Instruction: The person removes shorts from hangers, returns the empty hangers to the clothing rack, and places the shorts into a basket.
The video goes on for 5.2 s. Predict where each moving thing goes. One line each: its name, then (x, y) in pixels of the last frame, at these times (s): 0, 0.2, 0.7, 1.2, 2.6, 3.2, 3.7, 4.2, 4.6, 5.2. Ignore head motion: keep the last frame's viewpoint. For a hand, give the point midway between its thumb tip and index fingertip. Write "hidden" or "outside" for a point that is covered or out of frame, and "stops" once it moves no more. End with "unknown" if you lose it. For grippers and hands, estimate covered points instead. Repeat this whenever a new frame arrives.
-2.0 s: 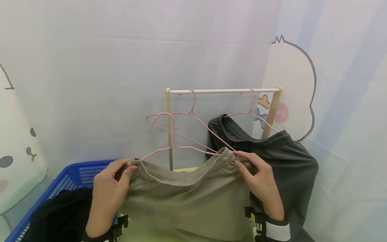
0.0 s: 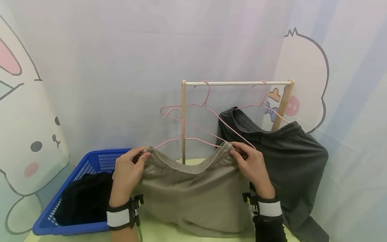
khaki shorts: (195, 195) (195, 196) (192, 198) (191, 202) (195, 201) (195, 199) (195, 198) (189, 202) stops
pink wire hanger: (183, 145) (183, 144) (182, 147) (180, 148) (181, 150) (181, 150) (178, 149) (179, 149) (180, 151) (182, 153)
left hand: (153, 152) (153, 151) (162, 148) (168, 149) (174, 148) (174, 148) (170, 147) (170, 148) (172, 148) (175, 149)
right hand: (232, 149) (233, 148) (229, 150) (226, 151) (227, 156) (243, 160) (243, 169) (237, 183) (254, 149) (215, 151)

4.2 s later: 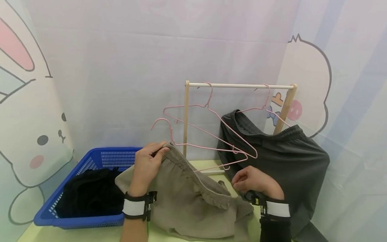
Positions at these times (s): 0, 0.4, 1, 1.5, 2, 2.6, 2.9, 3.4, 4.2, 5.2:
khaki shorts: (187, 200) (188, 201) (187, 201) (187, 201) (187, 200) (190, 203) (190, 204) (191, 204) (204, 209) (204, 209)
pink wire hanger: (180, 148) (181, 149) (183, 151) (184, 152) (197, 154) (225, 153) (235, 153) (248, 155) (248, 151) (250, 157)
left hand: (171, 146) (173, 146) (176, 147) (177, 148) (175, 148) (172, 149) (170, 149) (174, 150) (208, 169) (187, 141)
right hand: (236, 184) (254, 150) (215, 151) (216, 155) (234, 153) (265, 155) (275, 157) (294, 160) (292, 157) (294, 164)

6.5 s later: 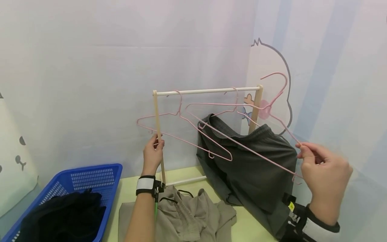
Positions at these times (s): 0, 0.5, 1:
pink wire hanger: (257, 126) (232, 120) hidden
right hand: (305, 144) (268, 124) unknown

